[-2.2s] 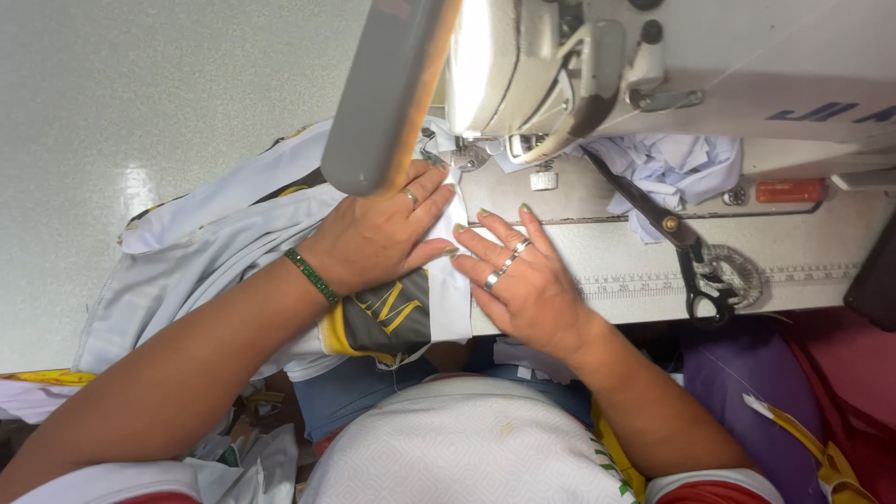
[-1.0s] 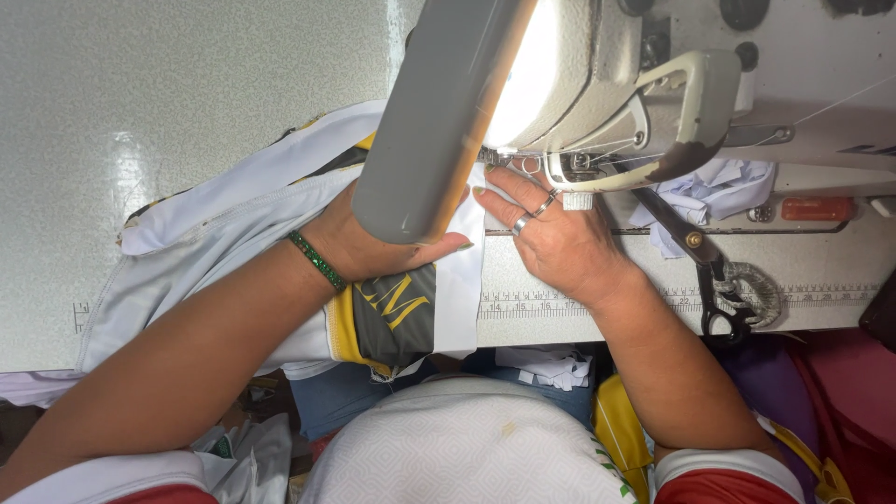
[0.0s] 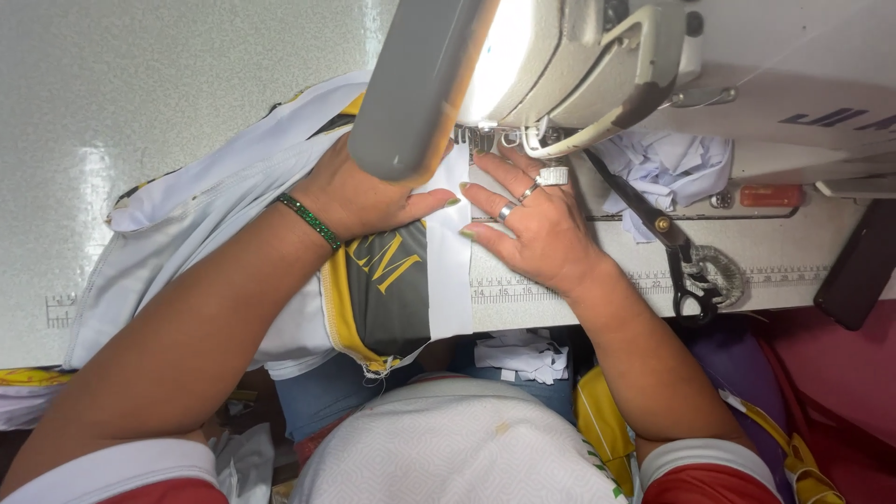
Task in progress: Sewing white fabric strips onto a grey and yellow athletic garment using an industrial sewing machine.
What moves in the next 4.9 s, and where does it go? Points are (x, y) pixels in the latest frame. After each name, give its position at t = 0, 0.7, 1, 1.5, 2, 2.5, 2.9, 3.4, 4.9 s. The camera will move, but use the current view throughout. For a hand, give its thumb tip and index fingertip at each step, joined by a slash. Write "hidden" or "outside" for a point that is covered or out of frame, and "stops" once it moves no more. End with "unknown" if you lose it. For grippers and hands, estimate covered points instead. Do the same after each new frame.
grey and yellow athletic jersey: (245, 224) (266, 253) (272, 256) (279, 237) (278, 223) (274, 217) (265, 203) (271, 188) (277, 215)
white fabric strip: (449, 252) (456, 243) (423, 298) (458, 235) (455, 242) (452, 236) (450, 228) (451, 229) (472, 197)
left hand: (453, 193)/(429, 144) (456, 296)/(442, 287) (383, 252)/(382, 260) (450, 289)/(442, 287) (448, 240)/(454, 208) (432, 205)/(445, 164) (431, 182)/(447, 113) (400, 120)/(404, 121) (204, 368)/(168, 312)
right hand: (467, 228)/(465, 193) (506, 253)/(517, 214) (437, 259)/(445, 223) (461, 282)/(478, 248) (461, 291)/(462, 254) (466, 267)/(469, 223) (470, 244)/(462, 196) (476, 237)/(464, 214) (429, 302)/(436, 292)

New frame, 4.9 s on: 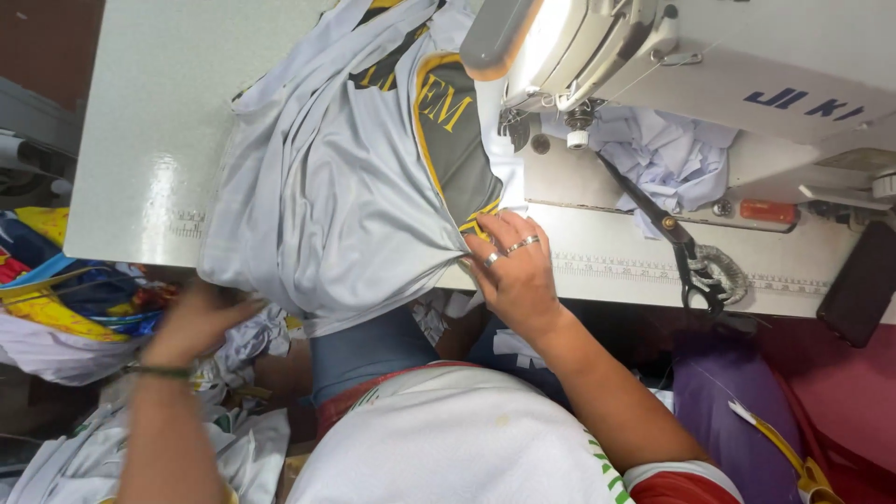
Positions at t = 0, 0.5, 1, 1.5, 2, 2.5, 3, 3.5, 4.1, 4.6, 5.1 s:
grey and yellow athletic jersey: (350, 175) (302, 129) (329, 126) (330, 139) (329, 137) (332, 136) (331, 141) (319, 135) (288, 105) (304, 100) (297, 98)
white fabric strip: (501, 161) (501, 161) (501, 161) (558, 206) (484, 201) (480, 205) (498, 200) (497, 191) (492, 195) (496, 184) (498, 181)
left hand: (265, 302)/(241, 257) (15, 115)/(12, 27) (447, 339)/(452, 306) (486, 253)/(502, 247) (468, 242)/(469, 219) (448, 237)/(461, 214) (462, 268)/(482, 255) (488, 216)/(488, 168) (487, 174)/(479, 126) (483, 233)/(482, 207) (476, 237)/(483, 210)
right hand: (464, 251)/(471, 243) (477, 248)/(465, 239) (491, 260)/(478, 246) (561, 222)/(565, 214) (487, 281)/(503, 225) (496, 273)/(491, 254) (500, 275)/(492, 259) (506, 278)/(494, 268) (520, 225)/(508, 218) (524, 233)/(498, 218) (526, 230)/(497, 209)

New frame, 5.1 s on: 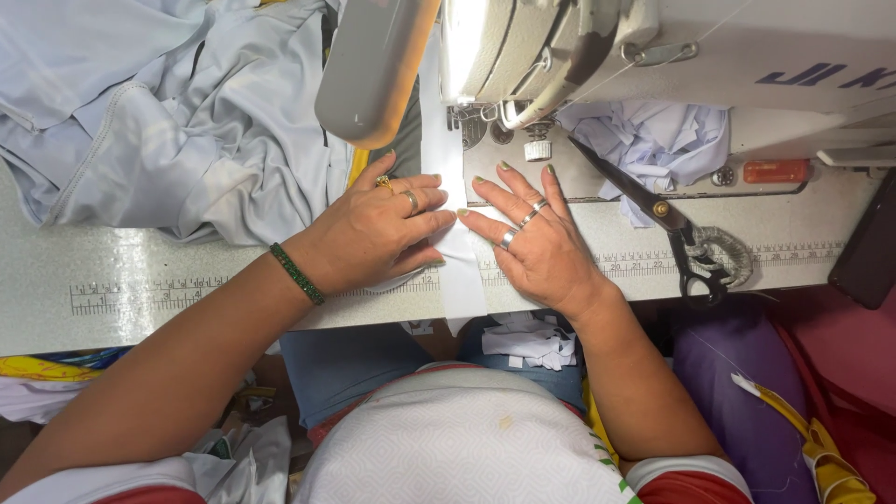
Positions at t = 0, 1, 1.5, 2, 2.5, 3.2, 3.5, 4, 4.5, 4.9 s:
grey and yellow athletic jersey: (182, 126) (197, 98) (199, 95) (189, 100) (196, 106) (203, 99) (200, 91) (189, 88) (169, 83) (193, 92)
white fabric strip: (451, 196) (441, 181) (434, 173) (452, 178) (448, 191) (443, 207) (444, 234) (435, 229) (432, 168) (434, 146)
left hand: (439, 254)/(444, 221) (429, 218)/(421, 210) (418, 194)/(414, 193) (451, 219)/(454, 208) (423, 240)/(445, 197) (403, 199)/(417, 158) (404, 154)/(394, 159) (419, 176)/(397, 161) (421, 186)/(431, 146) (375, 149)/(316, 75)
right hand: (496, 238)/(460, 218) (513, 147)/(514, 144) (490, 158)/(467, 145) (505, 172)/(458, 163) (491, 187)/(450, 177) (502, 156)/(458, 142) (834, 154)/(825, 155) (783, 185)/(804, 176) (727, 270)/(727, 248) (714, 298)/(721, 233)

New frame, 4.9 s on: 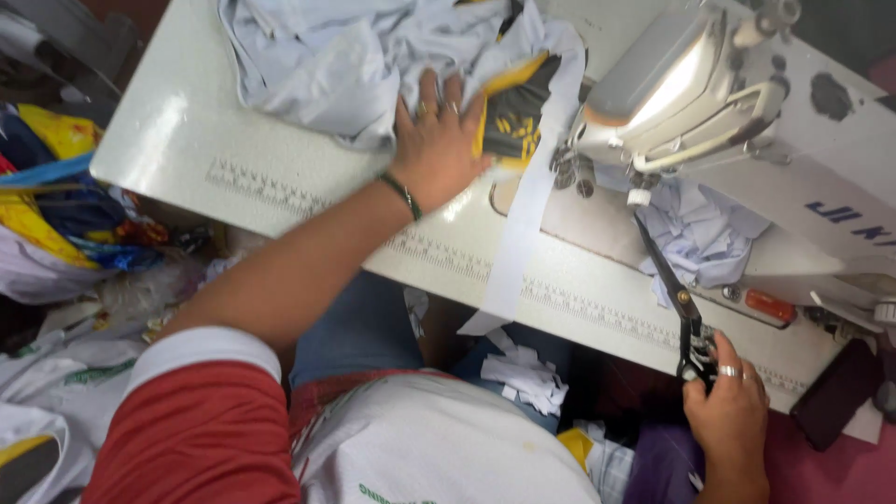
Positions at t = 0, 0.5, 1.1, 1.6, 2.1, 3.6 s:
grey and yellow athletic jersey: (385, 63) (428, 75) stops
white fabric strip: (539, 175) (535, 176) (558, 138) (607, 108) stops
black tailor's scissors: (683, 300) (701, 339) (617, 248) (698, 262) stops
grey and yellow athletic jersey: hidden hidden hidden outside outside (107, 371)
left hand: (492, 159)/(479, 90) (524, 264)/(511, 224) (504, 236)/(500, 242) (141, 359)/(119, 341) (252, 408)/(245, 399) (236, 268)/(237, 264)
right hand: (699, 386)/(719, 333) (742, 438)/(721, 352) (655, 279)/(631, 252) unknown

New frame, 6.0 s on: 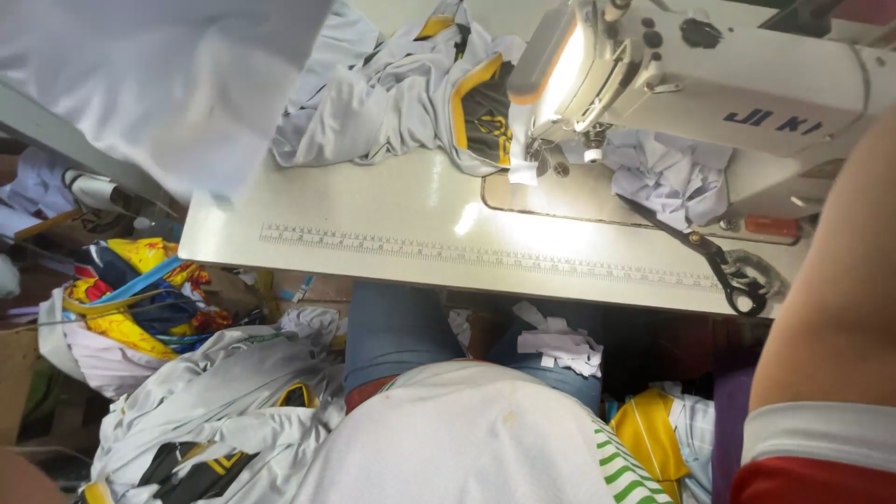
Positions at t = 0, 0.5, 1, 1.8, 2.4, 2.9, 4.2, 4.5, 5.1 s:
grey and yellow athletic jersey: (161, 77) (358, 164) (348, 170) (343, 177) (351, 159) (336, 172) (338, 185) (350, 178) (367, 170)
left hand: (212, 426)/(244, 360) (465, 324)/(475, 306) (441, 164)/(446, 151) (521, 196)/(519, 195) (514, 190)/(520, 186) (496, 141)/(502, 149) (509, 185)/(505, 180) (513, 181)/(510, 171) (516, 168)/(516, 146)
right hand: (463, 187)/(482, 189) (480, 299)/(463, 293) (513, 227)/(521, 225) (556, 212)/(561, 218) (556, 195)/(533, 184) (569, 172)/(559, 169) (540, 216)/(536, 220) (535, 206)/(532, 195) (532, 211)/(533, 188)

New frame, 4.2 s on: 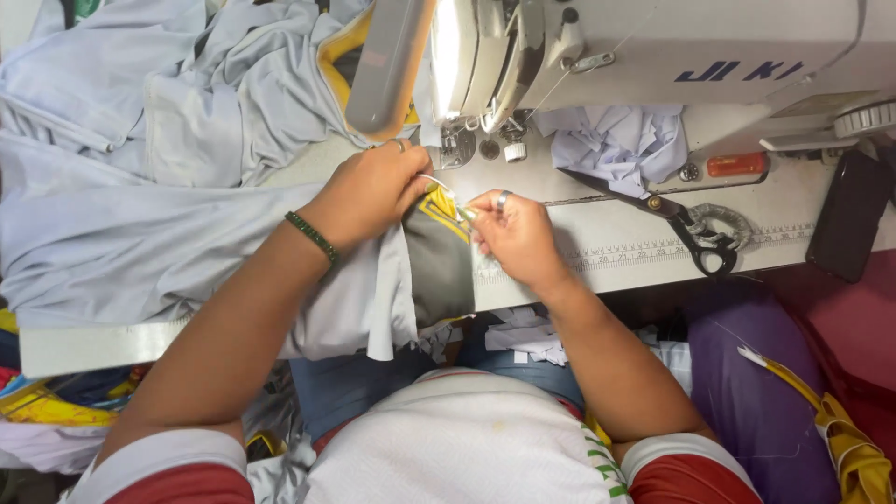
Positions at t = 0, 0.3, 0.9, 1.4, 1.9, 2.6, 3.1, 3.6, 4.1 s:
grey and yellow athletic jersey: (196, 245) (210, 232) (233, 213) (225, 216) (212, 220) (223, 230) stops
white fabric strip: hidden hidden hidden hidden hidden (498, 269) (506, 269) (537, 275) (527, 300)
left hand: (427, 183)/(421, 176) (433, 170)/(427, 159) (432, 155)/(427, 126) (439, 214)/(450, 168) (466, 223)/(450, 171) (499, 248)/(506, 229) (481, 260)/(490, 253) (499, 316)/(509, 299) (519, 298)/(516, 291)
right hand: (472, 211)/(470, 216) (461, 209)/(456, 194) (461, 210)/(458, 179) (458, 218)/(458, 184) (521, 109)/(527, 103) (513, 307)/(512, 302) (544, 246)/(544, 241) (576, 234)/(575, 231) (551, 274)/(546, 268)

